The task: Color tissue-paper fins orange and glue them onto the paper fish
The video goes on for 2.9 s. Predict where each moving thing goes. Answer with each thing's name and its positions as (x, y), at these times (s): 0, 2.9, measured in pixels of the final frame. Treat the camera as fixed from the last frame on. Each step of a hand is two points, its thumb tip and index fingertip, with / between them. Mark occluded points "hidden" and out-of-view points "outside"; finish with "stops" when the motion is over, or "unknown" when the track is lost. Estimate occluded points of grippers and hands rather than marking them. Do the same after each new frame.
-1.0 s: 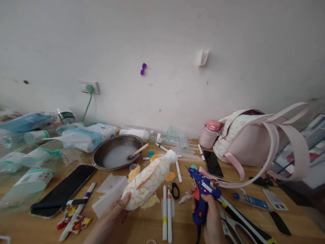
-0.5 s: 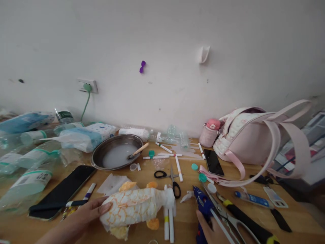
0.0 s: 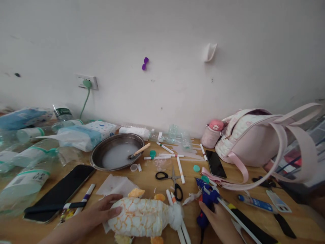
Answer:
white and orange paper fish: (143, 218) (151, 219)
left hand: (121, 204)/(126, 199) (153, 210)/(158, 204)
right hand: (201, 200)/(201, 197) (198, 194)/(201, 197)

